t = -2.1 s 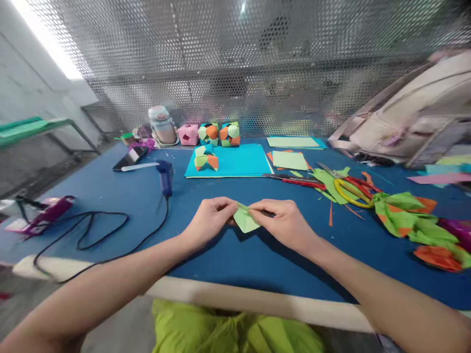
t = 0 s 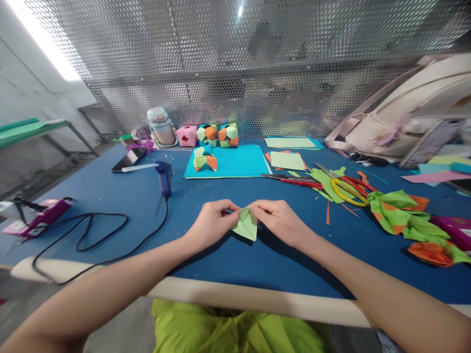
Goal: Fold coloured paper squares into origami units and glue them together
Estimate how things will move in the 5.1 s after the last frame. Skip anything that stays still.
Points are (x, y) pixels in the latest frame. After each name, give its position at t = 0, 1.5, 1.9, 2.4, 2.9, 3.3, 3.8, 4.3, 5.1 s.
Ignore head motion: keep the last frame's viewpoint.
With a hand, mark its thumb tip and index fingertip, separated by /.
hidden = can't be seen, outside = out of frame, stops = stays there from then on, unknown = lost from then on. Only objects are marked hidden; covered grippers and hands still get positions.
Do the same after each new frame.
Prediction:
light green origami unit: (247, 224) (241, 215) (238, 206) (242, 216) (245, 216) (246, 219) (248, 224) (250, 229) (251, 224)
left hand: (238, 212)/(243, 217) (239, 204)/(242, 211) (233, 204)/(229, 205) (242, 201)/(246, 213) (242, 204)/(250, 210) (242, 208)/(245, 218) (246, 210)/(243, 225) (248, 213)/(244, 228) (249, 213)/(244, 230)
right hand: (250, 207)/(251, 221) (249, 209)/(257, 225) (249, 205)/(246, 212) (250, 210)/(250, 220) (249, 205)/(241, 208) (248, 205)/(242, 208) (249, 207)/(244, 214) (251, 208)/(248, 217) (254, 206)/(248, 212)

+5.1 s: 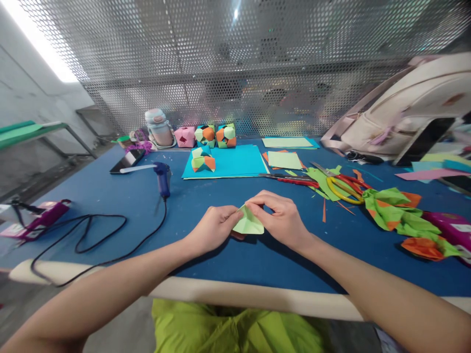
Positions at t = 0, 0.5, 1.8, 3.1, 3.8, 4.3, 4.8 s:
light green origami unit: (248, 223) (246, 215) (236, 212) (241, 214) stops
left hand: (247, 212)/(242, 229) (242, 210)/(241, 221) (241, 209)/(241, 208) (235, 204)/(240, 212) (239, 205)/(238, 215) (240, 201)/(237, 215) (240, 200)/(238, 213)
right hand: (251, 205)/(245, 210) (246, 206)/(252, 222) (244, 206)/(247, 221) (244, 206)/(244, 217) stops

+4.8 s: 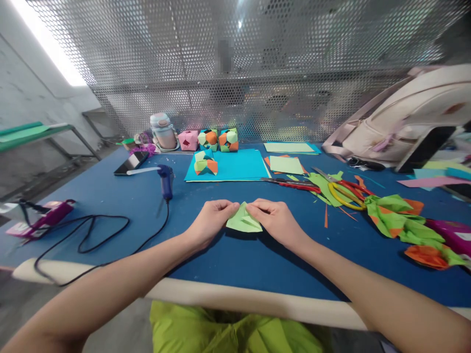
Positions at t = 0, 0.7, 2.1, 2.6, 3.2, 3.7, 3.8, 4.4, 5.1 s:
light green origami unit: (244, 220) (246, 218) (236, 221) (237, 228) (241, 226) (235, 215) (235, 215) (229, 217) (228, 209)
left hand: (242, 204)/(240, 216) (246, 211)/(241, 218) (239, 214)/(243, 217) (237, 217)/(239, 224) (235, 216)/(241, 223) (234, 207)/(235, 212) (233, 206)/(235, 210) (228, 215)/(228, 219) (229, 211)/(234, 207)
right hand: (247, 207)/(246, 219) (249, 207)/(243, 213) (237, 217)/(245, 225) (238, 213)/(235, 214) (241, 214)/(240, 215) (240, 212)/(239, 208) (240, 214)/(242, 214) (237, 218)/(235, 217) (240, 211)/(243, 223)

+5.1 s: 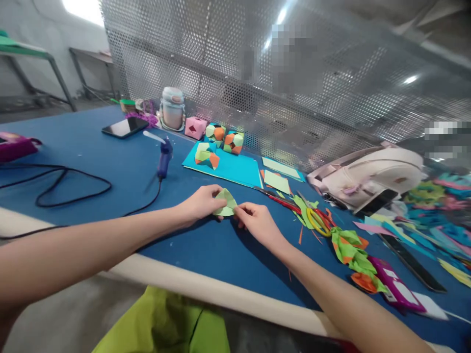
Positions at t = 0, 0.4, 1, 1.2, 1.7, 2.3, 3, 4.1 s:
light green origami unit: (225, 203) (202, 178) (208, 179) stops
stack of blue and green paper squares: (277, 181) (273, 178) (275, 175) (278, 174) (291, 167) (260, 192) (262, 196) (264, 199)
left hand: (226, 205)/(231, 203) (199, 173)/(204, 167) (205, 170)/(212, 170) (220, 186)/(227, 187) (259, 200)/(267, 204) (266, 201)/(256, 199) (267, 197)/(254, 199) (254, 199)/(252, 202)
right hand: (235, 208)/(233, 220) (271, 181)/(266, 179) (274, 183)/(273, 179) (277, 180)/(277, 175) (299, 166)/(296, 174) (264, 203)/(260, 210) (263, 206)/(253, 206) (265, 203)/(259, 212)

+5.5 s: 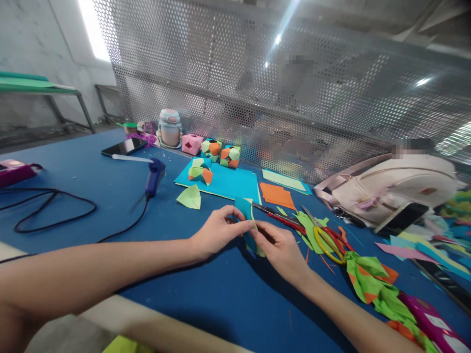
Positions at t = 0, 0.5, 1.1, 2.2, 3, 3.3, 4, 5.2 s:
stack of blue and green paper squares: (249, 223) (249, 222) (256, 213) (249, 214) (252, 211) stops
left hand: (254, 223)/(245, 225) (254, 224)/(245, 225) (241, 200)/(236, 197) (242, 221)/(242, 219) (246, 235)/(251, 221) (250, 233)/(253, 224) (249, 239)/(255, 224) (247, 241)/(256, 225)
right hand: (251, 231)/(242, 225) (252, 230)/(242, 228) (274, 210)/(268, 214) (253, 241)/(248, 244) (250, 234)/(252, 239) (249, 232)/(249, 236) (252, 237)/(250, 243) (250, 232)/(251, 240)

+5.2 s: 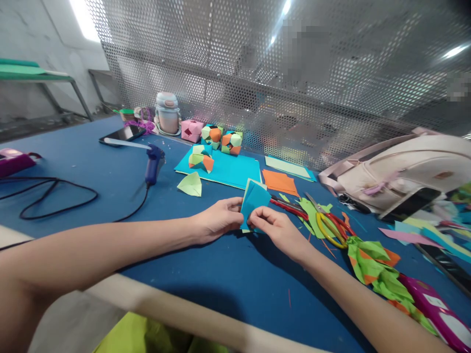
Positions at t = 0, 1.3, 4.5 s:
stack of blue and green paper squares: (254, 200) hidden (309, 165)
right hand: (251, 218)/(252, 226) (251, 229)/(251, 224) (315, 158)/(315, 157)

